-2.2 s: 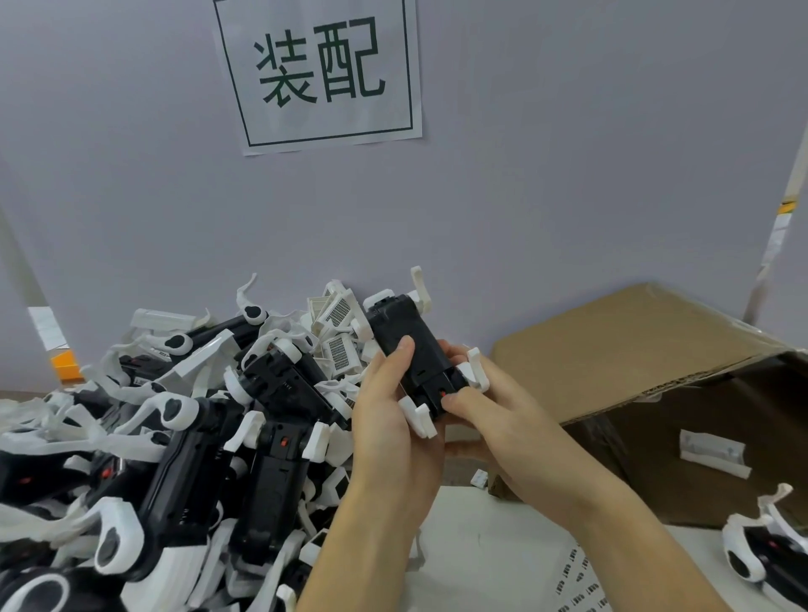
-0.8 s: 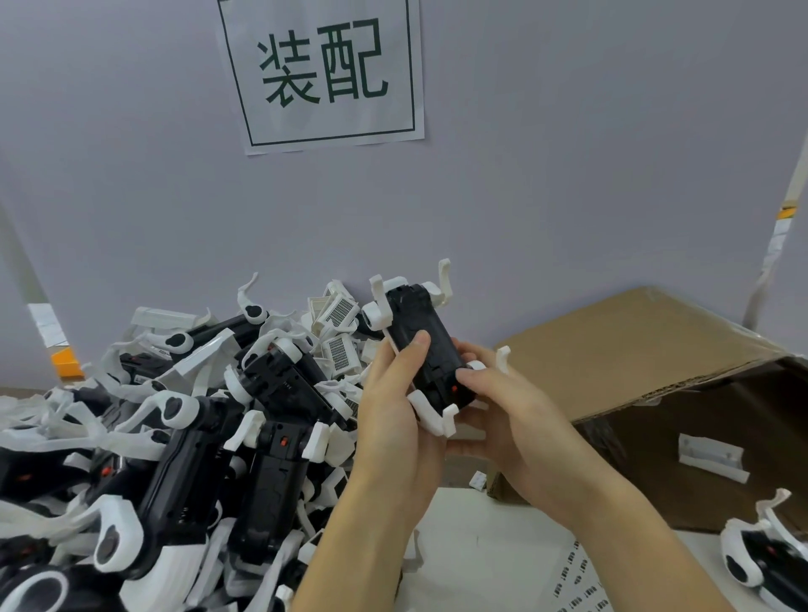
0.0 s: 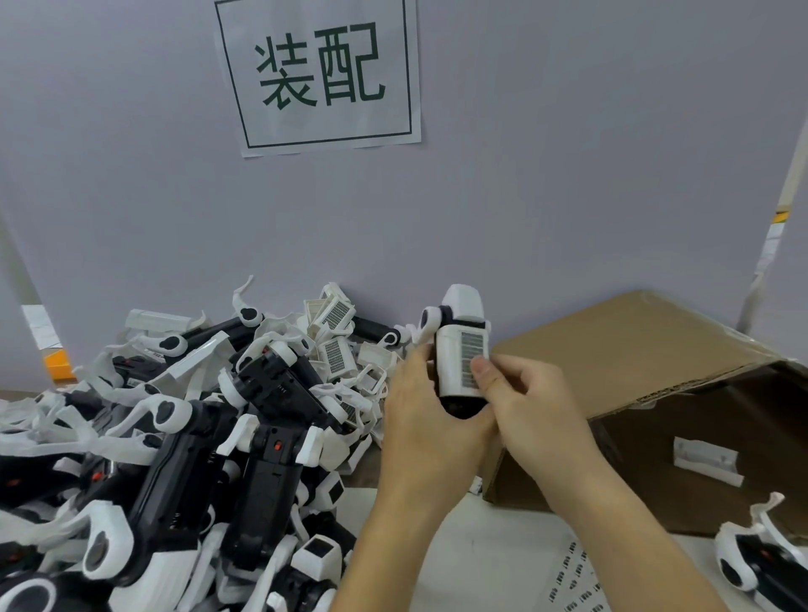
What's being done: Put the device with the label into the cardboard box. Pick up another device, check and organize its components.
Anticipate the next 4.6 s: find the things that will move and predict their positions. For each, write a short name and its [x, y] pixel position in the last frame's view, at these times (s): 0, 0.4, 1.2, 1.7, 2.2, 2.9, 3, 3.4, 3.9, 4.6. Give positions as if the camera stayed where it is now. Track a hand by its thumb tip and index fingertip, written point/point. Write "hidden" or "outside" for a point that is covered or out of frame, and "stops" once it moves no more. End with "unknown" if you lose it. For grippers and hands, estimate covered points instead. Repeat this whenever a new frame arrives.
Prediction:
black and white robot dog toy: [462, 353] [483, 352] [455, 379] [584, 301] outside hidden hidden hidden hidden hidden
black and white robot dog toy: [280, 391] [280, 391] [280, 391] [280, 391] [280, 391] [280, 391] [280, 391] hidden hidden [406, 338]
left hand: [503, 386]/[465, 342] [501, 399]/[518, 372] [386, 334]/[408, 330] [354, 329]/[367, 309] [358, 356]/[379, 330] [401, 403]/[414, 399] [414, 429]/[415, 423] unknown
right hand: [471, 355]/[449, 358] [478, 361]/[487, 346] [472, 417]/[458, 368] [568, 318]/[563, 326] [568, 331]/[552, 326] [421, 373]/[399, 372] [421, 354]/[398, 351] unknown

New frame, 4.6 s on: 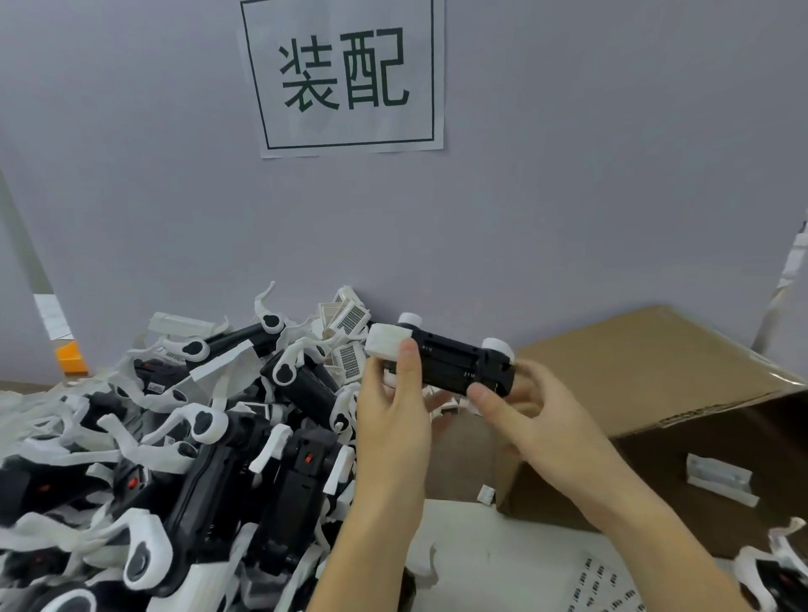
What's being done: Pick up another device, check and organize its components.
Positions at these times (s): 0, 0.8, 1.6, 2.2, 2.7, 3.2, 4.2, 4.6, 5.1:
black and white robot dog toy: [442, 360] [455, 371] [485, 390] [556, 408] [447, 388] [453, 375] [501, 403] [534, 414] [530, 414]
left hand: [407, 339]/[424, 335] [442, 359]/[458, 361] [481, 385]/[488, 376] [532, 418]/[543, 412] [422, 356]/[453, 360] [427, 349]/[457, 349] [477, 393]/[491, 366] [511, 405]/[528, 393] [513, 405]/[526, 389]
right hand: [469, 390]/[479, 362] [424, 423]/[451, 389] [463, 420]/[471, 342] [507, 367]/[537, 331] [527, 368]/[524, 352] [452, 432]/[463, 351] [494, 418]/[531, 293] [484, 390]/[523, 314] [485, 398]/[526, 309]

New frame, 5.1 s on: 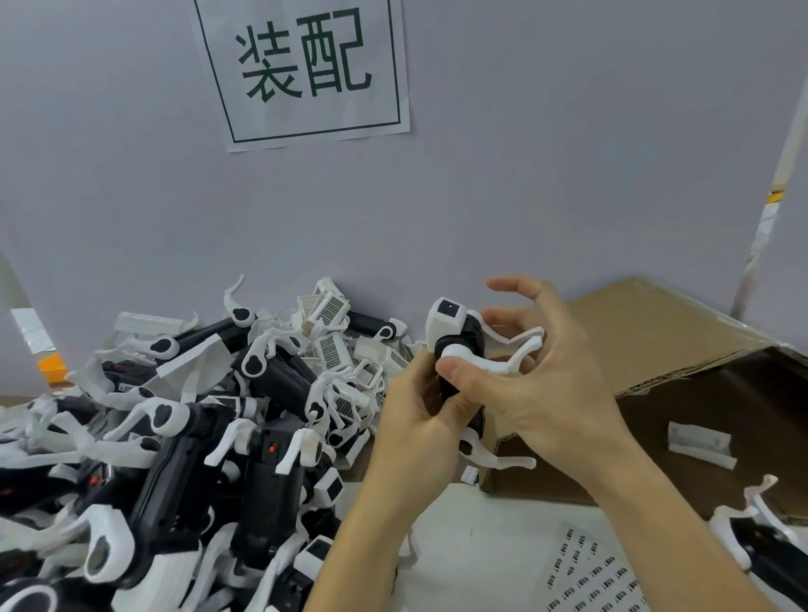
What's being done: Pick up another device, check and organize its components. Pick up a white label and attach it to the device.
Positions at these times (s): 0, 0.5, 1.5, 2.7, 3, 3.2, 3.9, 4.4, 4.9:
black and white robot dog toy: [460, 376] [458, 375] [395, 353] [402, 353] [402, 355] [403, 348] [403, 381] [371, 384] [376, 378]
left hand: [479, 379]/[490, 363] [477, 376]/[481, 355] [375, 340]/[412, 330] [381, 339]/[401, 322] [381, 336]/[404, 322] [383, 332]/[401, 320] [442, 366]/[429, 401] [396, 369]/[386, 384] [394, 369]/[388, 382]
right hand: [440, 372]/[482, 281] [446, 366]/[488, 282] [416, 388]/[398, 383] [427, 402]/[406, 398] [421, 397]/[406, 410] [435, 393]/[417, 392] [476, 401]/[445, 388] [444, 367]/[431, 358] [415, 372]/[419, 361]

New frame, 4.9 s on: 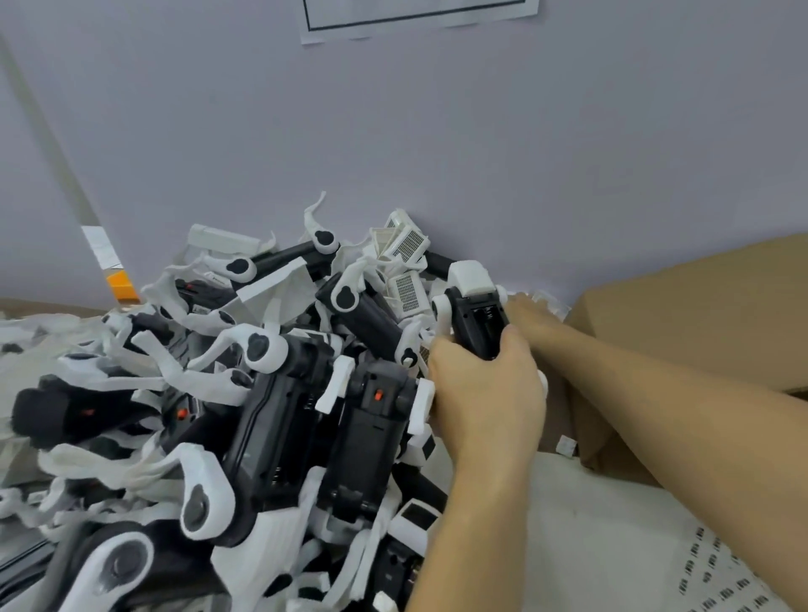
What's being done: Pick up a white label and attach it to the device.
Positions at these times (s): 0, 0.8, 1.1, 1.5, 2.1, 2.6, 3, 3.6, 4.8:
black and white robot dog toy: [481, 328] [506, 329] [536, 335] [551, 341] [577, 333] [590, 331] [598, 323] [633, 337] [613, 327]
white cover with grid label: [546, 312] [580, 289] [624, 309] [620, 341] [628, 328] [597, 330] [598, 325] [631, 342] [611, 326]
left hand: [507, 320]/[493, 334] [533, 325]/[533, 335] [558, 327]/[558, 339] [580, 332]/[570, 337] [561, 317]/[588, 312] [587, 304]/[605, 315] [576, 295]/[611, 304] [624, 288]/[644, 315] [587, 311]/[626, 312]
right hand: [495, 325]/[498, 313] [571, 274]/[581, 281] [614, 333]/[627, 280] [644, 321]/[609, 309] [610, 347]/[627, 277] [584, 353]/[605, 278] [632, 312]/[601, 304] [664, 297]/[595, 310] [630, 308]/[594, 299]

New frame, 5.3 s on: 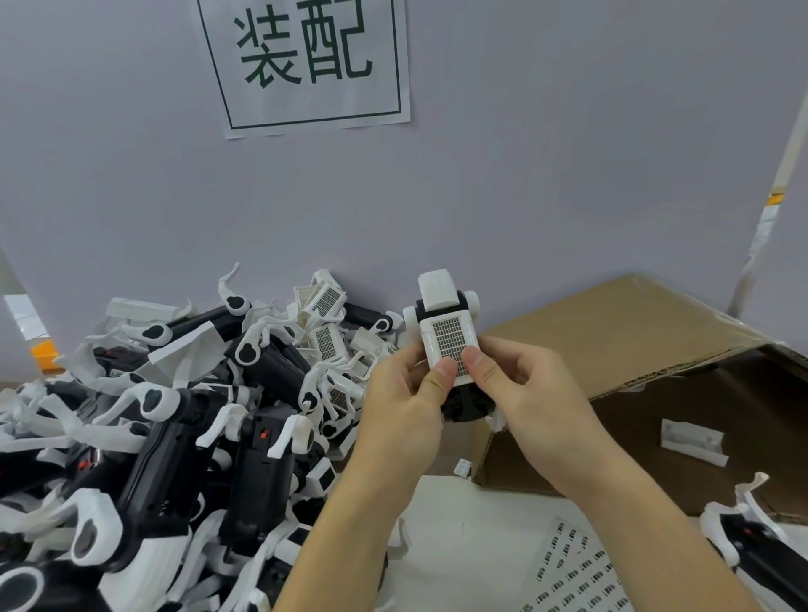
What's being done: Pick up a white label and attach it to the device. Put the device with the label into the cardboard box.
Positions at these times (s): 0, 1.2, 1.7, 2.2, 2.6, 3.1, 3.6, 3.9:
black and white robot dog toy: [451, 347] [430, 345] [488, 352] [494, 346] [501, 344] [499, 340] [447, 347] [467, 343]
white cover with grid label: [451, 346] [435, 348] [493, 343] [502, 341] [516, 333] [479, 333] [447, 334] [482, 330]
left hand: [443, 360]/[460, 334] [430, 332]/[443, 344] [416, 325]/[404, 309] [434, 335]/[433, 314] [447, 323]/[446, 302] [441, 316]/[473, 293] [370, 314]/[402, 315] [360, 320]/[371, 298]
right hand: [463, 348]/[439, 333] [415, 376]/[419, 340] [502, 366]/[487, 341] [511, 381]/[515, 306] [530, 350]/[528, 290] [524, 357]/[484, 336] [478, 369]/[469, 344] [486, 375]/[508, 401]

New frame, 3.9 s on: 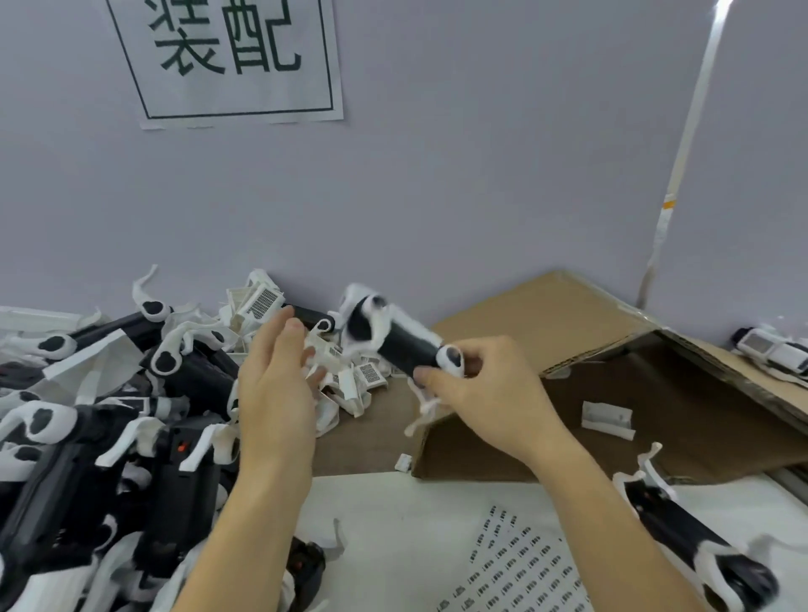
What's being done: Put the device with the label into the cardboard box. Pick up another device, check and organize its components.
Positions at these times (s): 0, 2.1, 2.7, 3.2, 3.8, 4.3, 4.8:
black and white robot dog toy: [309, 317] [317, 315] [381, 293] [409, 330] [365, 329] [351, 320] [379, 344]
right hand: [416, 370]/[437, 395] [338, 339]/[346, 322] [382, 283]/[393, 288] [435, 278]/[412, 323] [352, 387]/[362, 359] [339, 378]/[357, 353] [395, 363]/[385, 332]

